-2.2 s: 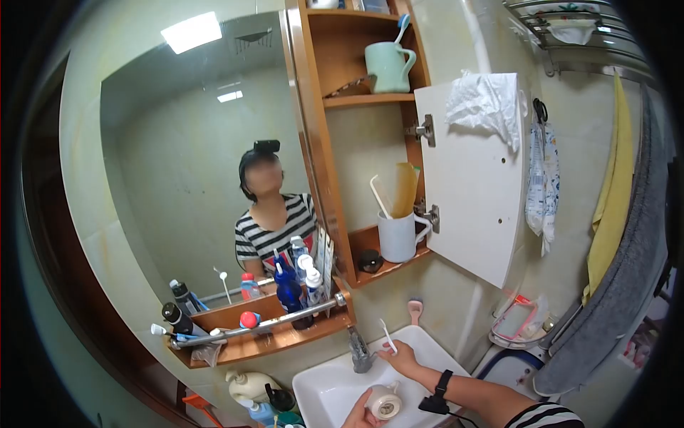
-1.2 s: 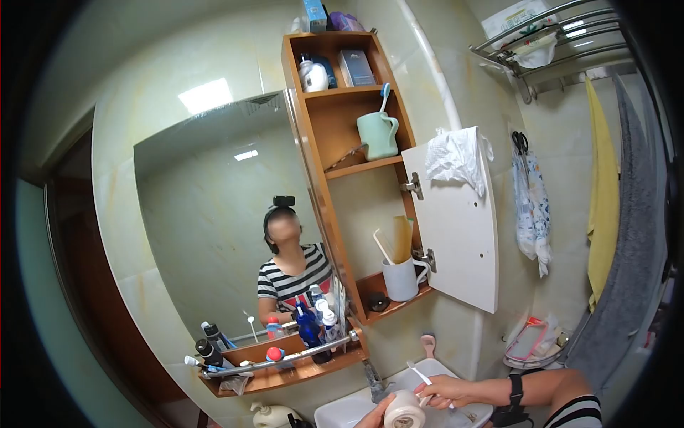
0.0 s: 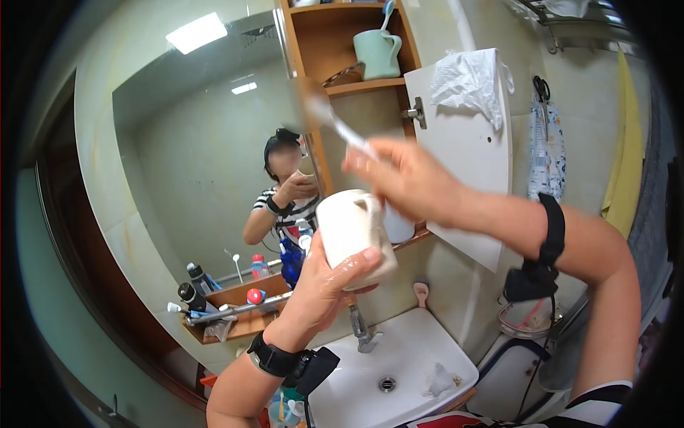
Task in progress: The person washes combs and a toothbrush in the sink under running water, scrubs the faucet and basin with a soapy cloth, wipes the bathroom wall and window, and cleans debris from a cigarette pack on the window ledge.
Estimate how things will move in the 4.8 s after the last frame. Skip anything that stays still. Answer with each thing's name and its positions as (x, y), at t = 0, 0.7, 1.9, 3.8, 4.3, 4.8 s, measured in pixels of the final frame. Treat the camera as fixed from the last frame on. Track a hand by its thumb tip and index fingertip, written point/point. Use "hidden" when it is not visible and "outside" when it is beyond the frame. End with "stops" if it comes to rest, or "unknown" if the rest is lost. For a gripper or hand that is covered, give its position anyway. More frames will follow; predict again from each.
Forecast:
white toothbrush: (348, 135) (340, 54) (314, 28) hidden hidden hidden
cream plastic mug: (354, 238) (333, 315) hidden hidden hidden hidden
dark brown comb: (342, 75) (331, 78) (312, 73) hidden hidden hidden
left hand: (377, 250)/(356, 219) (357, 345)/(320, 290) unknown
right hand: (352, 160)/(361, 168) (331, 70)/(346, 70) (314, 46)/(317, 27) unknown

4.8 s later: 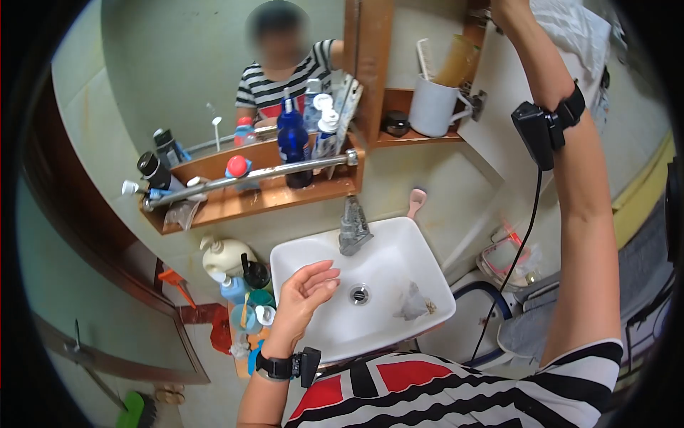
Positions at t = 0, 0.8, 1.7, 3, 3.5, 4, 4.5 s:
white toothbrush: hidden (448, 10) (457, 6) (380, 220) (383, 230) (374, 280) (383, 277)
white comb: (425, 60) (425, 60) (437, 52) (360, 298) (370, 290) (368, 290) (366, 295)
left hand: (335, 283)/(332, 261) (358, 283)/(357, 265) (348, 287)/(349, 270) (356, 280)/(358, 270) (362, 274)/(363, 268) (352, 273)/(359, 271) (352, 277)/(357, 275)
right hand: outside (442, 33)/(445, 40) (435, 0)/(433, 5) (367, 231)/(367, 232) (367, 240)/(368, 241) (382, 285)/(376, 270) (389, 283)/(388, 280)

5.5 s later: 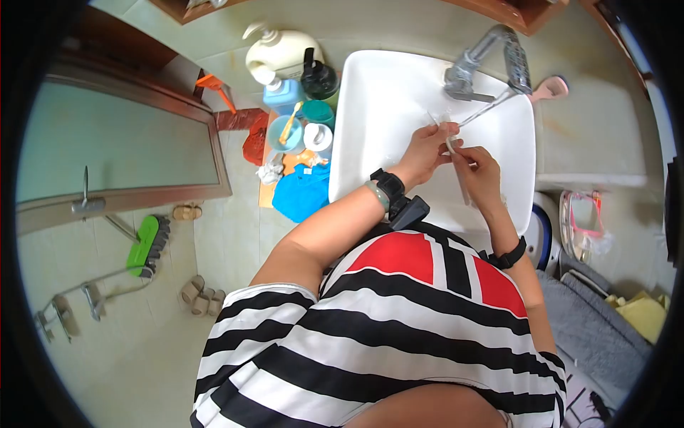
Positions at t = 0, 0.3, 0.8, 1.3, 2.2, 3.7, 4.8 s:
white toothbrush: (453, 148) (446, 148) (454, 150) (457, 150) (460, 141) (457, 154) (474, 147)
white comb: (455, 163) (446, 158) (450, 152) (453, 155) (451, 143) (454, 143) (457, 149)
left hand: (447, 124)/(457, 125) (439, 124)/(445, 121) (439, 119)/(433, 108) (437, 118)/(446, 117) (441, 117)/(449, 117) (446, 114)/(452, 119) (452, 119)/(456, 123)
right hand: (458, 154)/(458, 149) (448, 154)/(449, 150) (458, 153)/(459, 151) (467, 167)/(463, 147) (475, 170)/(473, 146) (474, 182)/(470, 154) (483, 177)/(484, 149)

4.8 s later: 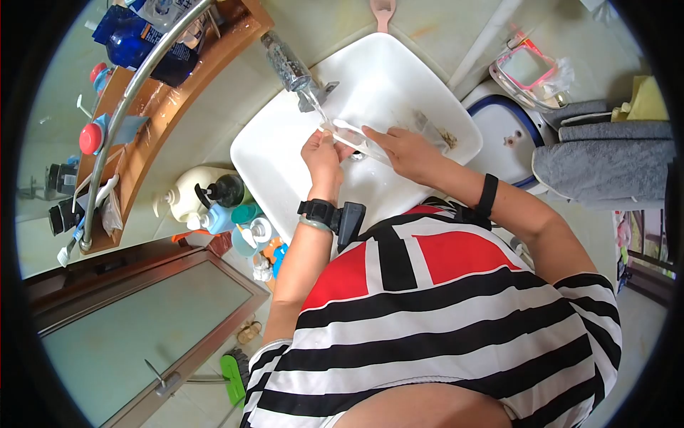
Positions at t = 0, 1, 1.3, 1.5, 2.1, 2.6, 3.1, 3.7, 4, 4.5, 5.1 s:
white toothbrush: (359, 132) (345, 138) (350, 140) (350, 136) (348, 142) (352, 140) (356, 135) (355, 143) (352, 139) stops
white comb: (354, 143) (346, 143) (342, 136) (349, 143) (346, 144) (338, 140) (360, 157) (350, 148) (346, 142) (348, 135) (338, 136)
left hand: (327, 127)/(334, 125) (329, 132)/(332, 122) (338, 130)/(342, 120) (328, 128)/(330, 118) (322, 130)/(324, 121) (329, 134)/(323, 123) (326, 125)/(336, 112) (317, 127)/(331, 113) (315, 127)/(331, 114) (311, 124)/(328, 110) (308, 126)/(321, 111)
right hand: (390, 145)/(368, 125) (372, 148)/(350, 130) (371, 145)/(348, 128) (381, 149)/(358, 132) (382, 152)/(357, 133) (387, 154)/(365, 133) (378, 142)/(364, 134) (386, 154)/(362, 139) (381, 152)/(358, 135) (375, 151)/(361, 141) (373, 149)/(358, 139)

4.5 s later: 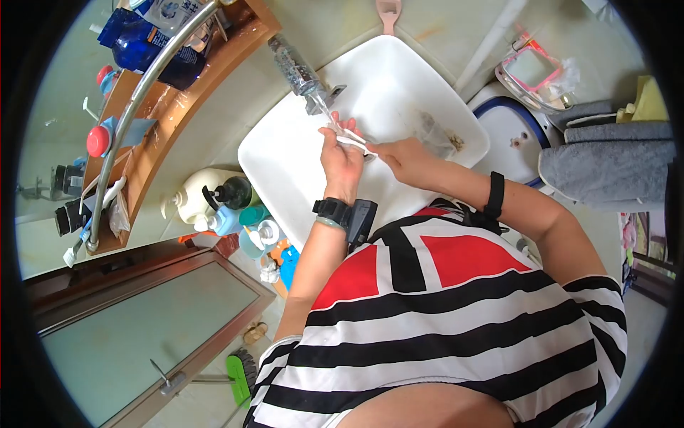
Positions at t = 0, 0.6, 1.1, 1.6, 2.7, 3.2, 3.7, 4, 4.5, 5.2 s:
white toothbrush: (359, 144) (356, 141) (359, 142) (362, 145) (365, 149) (361, 135) (355, 137) (357, 137) (370, 147) (346, 139)
white comb: (355, 138) (345, 139) (343, 138) (342, 136) (348, 142) (365, 145) (351, 142) (341, 135) (343, 138) (350, 149)
left hand: (318, 127)/(335, 113) (315, 129)/(328, 114) (316, 130)/(330, 115) (313, 127)/(328, 112) (313, 131)/(328, 115) (334, 129)/(352, 114) (323, 128)/(340, 114) (316, 124)/(332, 111) (309, 126)/(324, 113) (318, 129)/(336, 116)
right hand: (382, 154)/(368, 144) (381, 152)/(365, 142) (384, 154)/(368, 145) (387, 153)/(371, 145) (393, 157)/(379, 147) (387, 146)/(368, 131) (389, 153)/(366, 137) (390, 159)/(372, 140) (406, 167)/(386, 153) (374, 152)/(353, 139)

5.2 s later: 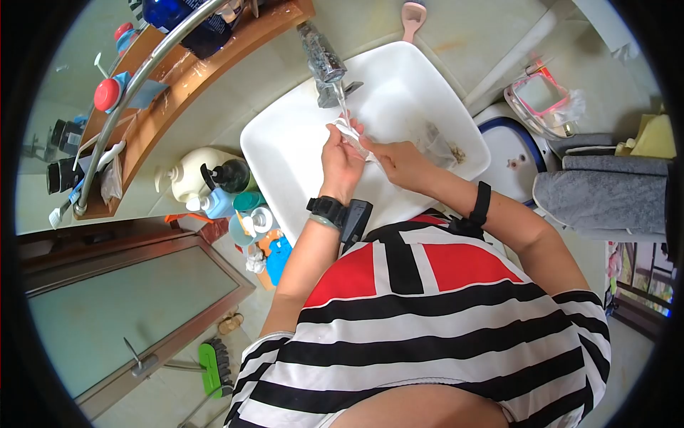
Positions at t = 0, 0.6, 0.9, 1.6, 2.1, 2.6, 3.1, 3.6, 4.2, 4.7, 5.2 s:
white toothbrush: (355, 136) (368, 131) (363, 137) (387, 125) (377, 126) (403, 85) (397, 79) (373, 52) (499, 49) hidden hidden
white comb: (356, 147) (363, 152) (364, 152) (362, 133) (353, 139) (361, 127) (366, 119) (359, 135) (475, 47) hidden hidden
left hand: (327, 123)/(347, 112) (326, 126)/(346, 114) (327, 125)/(346, 113) (358, 128)/(358, 119) (342, 118)/(349, 129) (362, 126)/(350, 134) (365, 120)/(357, 124) (366, 129)/(356, 128) (374, 145)/(351, 121) (369, 159)/(352, 139) (365, 160)/(353, 141)
right hand: (381, 153)/(362, 137) (388, 142)/(373, 132) (383, 142)/(368, 134) (375, 141)/(380, 136) (387, 141)/(387, 143) (409, 105)/(398, 98) (382, 90)/(385, 83) (357, 74)/(367, 67) (495, 65)/(501, 63) unknown

